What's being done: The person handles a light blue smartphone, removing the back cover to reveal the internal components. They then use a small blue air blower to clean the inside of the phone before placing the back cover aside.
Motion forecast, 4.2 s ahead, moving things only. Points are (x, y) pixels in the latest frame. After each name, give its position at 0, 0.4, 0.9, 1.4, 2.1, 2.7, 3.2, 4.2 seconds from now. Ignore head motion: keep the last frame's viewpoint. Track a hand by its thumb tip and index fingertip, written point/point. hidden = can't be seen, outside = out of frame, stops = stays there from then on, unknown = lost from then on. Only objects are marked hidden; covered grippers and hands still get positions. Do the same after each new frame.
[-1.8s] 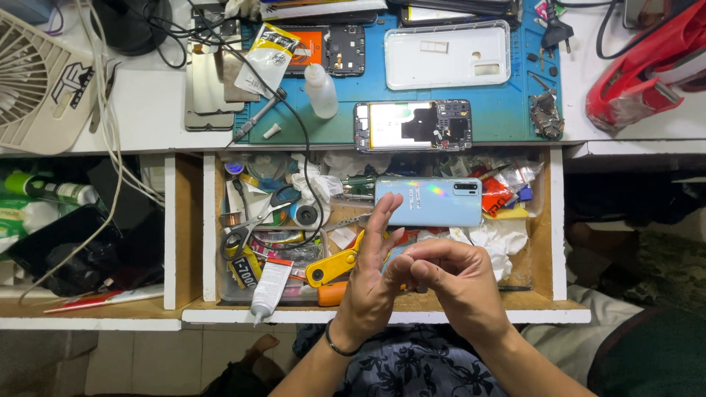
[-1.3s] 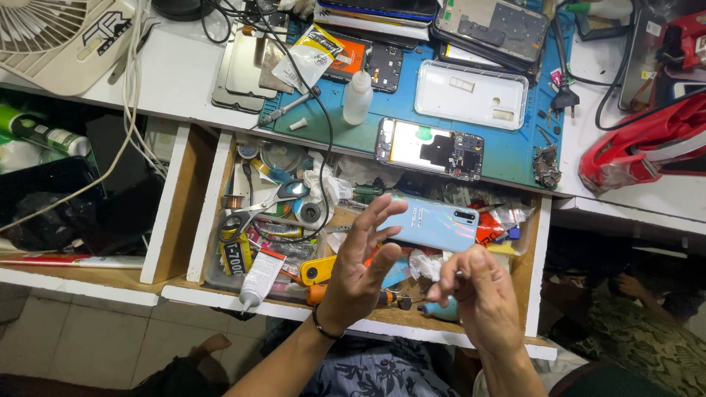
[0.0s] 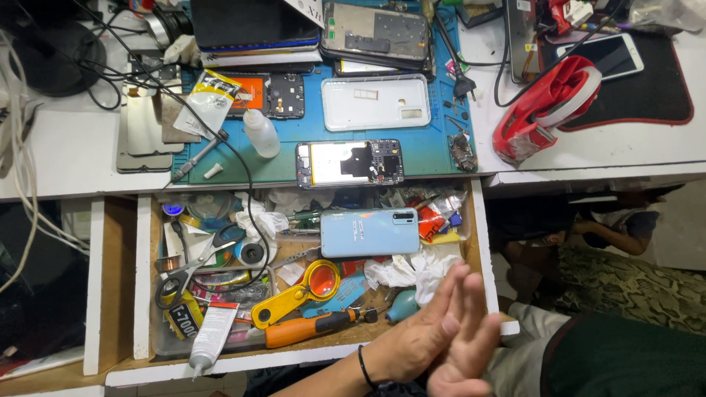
light blue phone back cover: (370, 233) (374, 230) (373, 245) (409, 275) (424, 277) (432, 280) (434, 281) (446, 261)
left hand: (453, 336)/(452, 276) (358, 274)/(370, 216) (340, 282)/(334, 220) (394, 327)/(349, 259) (354, 310)/(353, 280) (354, 305)/(353, 288) (356, 306)/(357, 279) (362, 316)/(344, 255)
right hand: (491, 394)/(496, 315) (591, 309)/(570, 227) (420, 283)/(433, 264) (424, 271)/(426, 209) (448, 265)/(441, 206) (452, 272)/(452, 205) (454, 271)/(455, 212) (467, 250)/(450, 216)

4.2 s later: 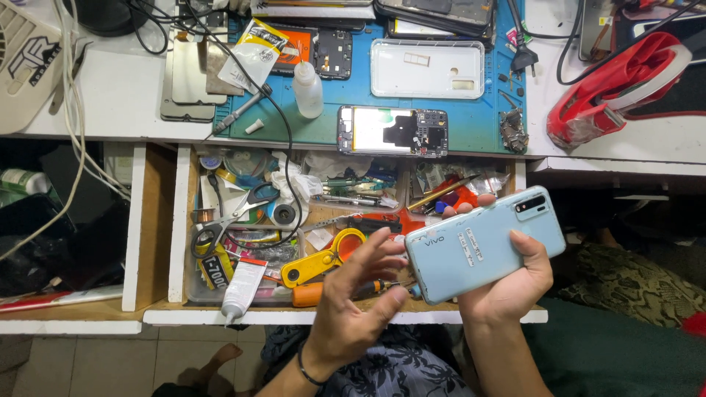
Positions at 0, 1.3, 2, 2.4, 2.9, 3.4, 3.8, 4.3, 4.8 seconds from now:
light blue phone back cover: (485, 245) (506, 254) (496, 255) (491, 254) (478, 254) (443, 281) (423, 305) (431, 300) (448, 279)
left hand: (400, 290)/(386, 228) (430, 279)/(424, 239) (416, 270)/(420, 251) (416, 264)/(419, 244) (413, 274)/(405, 216) (413, 268)/(397, 204) (411, 253)/(419, 227) (418, 248)/(427, 222) (424, 247)/(420, 207)
right hand: (515, 235)/(497, 199) (541, 255)/(573, 205) (526, 250)/(544, 188) (514, 252)/(529, 182) (506, 240)/(505, 182) (457, 268)/(466, 196) (430, 292)/(437, 198) (423, 287)/(438, 192) (462, 263)/(460, 180)

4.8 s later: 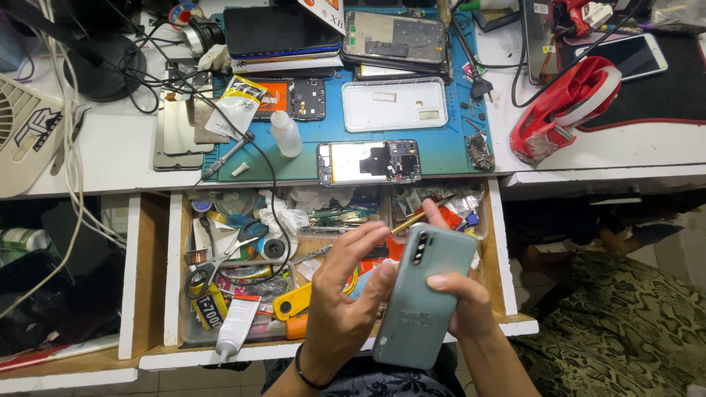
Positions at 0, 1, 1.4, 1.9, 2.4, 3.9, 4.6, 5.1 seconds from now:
light blue phone back cover: (425, 297) (443, 280) (436, 277) (432, 281) (427, 278) (412, 279) (404, 289) (400, 294)
left hand: (393, 268)/(389, 231) (411, 292)/(409, 294) (415, 279)/(411, 277) (407, 277)/(408, 264) (399, 271)/(398, 272) (387, 266)/(392, 251) (379, 253)/(377, 231) (371, 247)/(379, 242)
right hand: (434, 280)/(429, 202) (459, 271)/(447, 198) (451, 273)/(454, 198) (443, 266)/(457, 198) (435, 269)/(447, 204) (416, 269)/(465, 208) (403, 279)/(453, 208) (399, 285)/(443, 211)

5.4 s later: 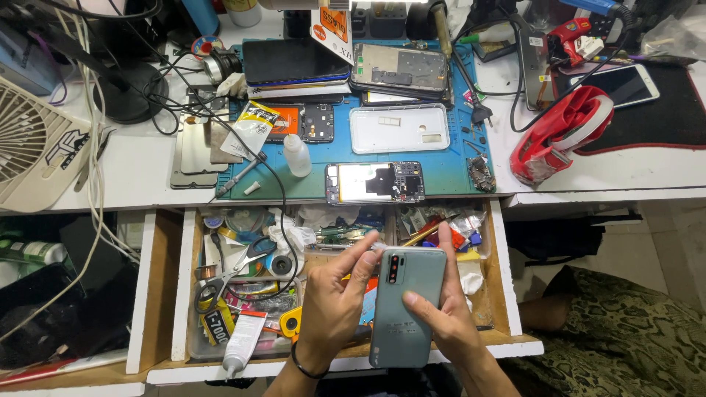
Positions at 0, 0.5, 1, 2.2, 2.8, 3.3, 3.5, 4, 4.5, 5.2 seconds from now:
light blue phone back cover: (407, 308) (421, 260) (399, 251) (420, 256) (427, 255) (428, 259) (428, 258) (422, 259) (430, 252) (421, 264)
left hand: (376, 258)/(378, 239) (422, 317)/(394, 244) (354, 274)/(423, 269) (373, 278)/(403, 300) (378, 289)/(362, 326) (378, 290)/(369, 299) (405, 326)/(386, 263) (428, 330)/(423, 304) (392, 311)/(372, 316) (448, 350)/(439, 271)
right hand: (409, 291)/(450, 224) (453, 257)/(493, 219) (460, 265)/(439, 226) (452, 266)/(442, 290) (445, 272)/(451, 297) (455, 261)/(452, 280) (455, 260)/(445, 276) (453, 260)/(429, 254) (460, 253)/(445, 262) (456, 266)/(434, 273)

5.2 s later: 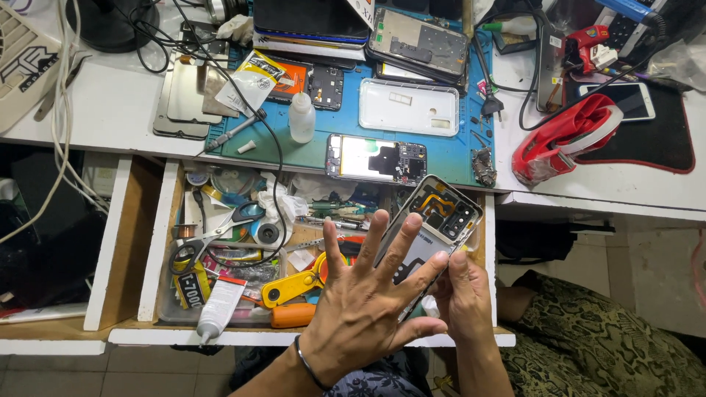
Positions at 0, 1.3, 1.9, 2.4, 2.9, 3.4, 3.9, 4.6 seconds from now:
light blue phone back cover: (421, 247) (408, 254) (419, 244) (412, 243) (411, 246) (406, 244) (428, 237) (432, 238)
left hand: (448, 334)/(449, 254) (434, 319)/(427, 274) (438, 319)/(438, 273) (423, 303)/(421, 259) (440, 316)/(439, 261) (432, 313)/(437, 258) (399, 323)/(416, 272) (437, 328)/(440, 270)
right hand: (458, 253)/(433, 258) (445, 254)/(435, 277) (455, 251)/(440, 274) (446, 248)/(425, 265) (444, 250)/(435, 276) (445, 248)/(431, 271) (469, 245)/(443, 257) (471, 247)/(440, 252)

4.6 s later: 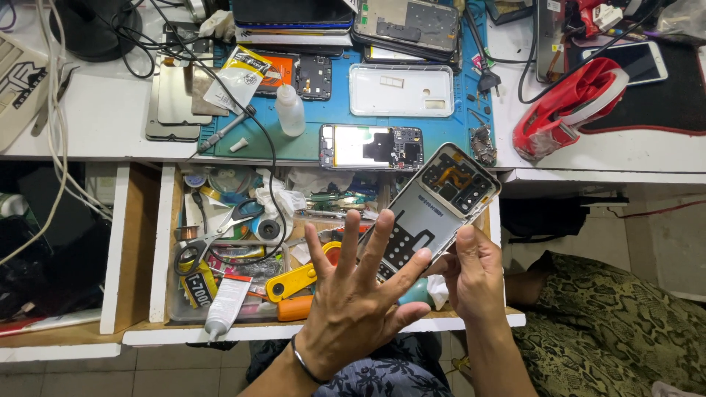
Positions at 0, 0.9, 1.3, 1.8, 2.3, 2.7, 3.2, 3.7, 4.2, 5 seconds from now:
light blue phone back cover: (427, 224) (431, 230) (422, 296) (425, 305) (430, 319) (432, 318) (435, 313) (436, 291) (384, 214) (430, 227)
left hand: (432, 316)/(433, 256) (400, 267)/(390, 216) (391, 293)/(402, 292) (392, 308)/(401, 311) (393, 323)/(400, 336) (385, 328)/(400, 333) (399, 329)/(407, 331) (381, 277)/(384, 264) (378, 256)/(383, 240) (420, 258)/(416, 261)
right hand: (466, 231)/(436, 237) (469, 237)/(437, 228) (457, 289)/(468, 237) (464, 305)/(492, 231) (468, 287)/(507, 227) (471, 282)/(507, 224) (469, 273)/(485, 217) (416, 288)/(410, 231) (420, 276)/(413, 247) (449, 235)/(405, 216)

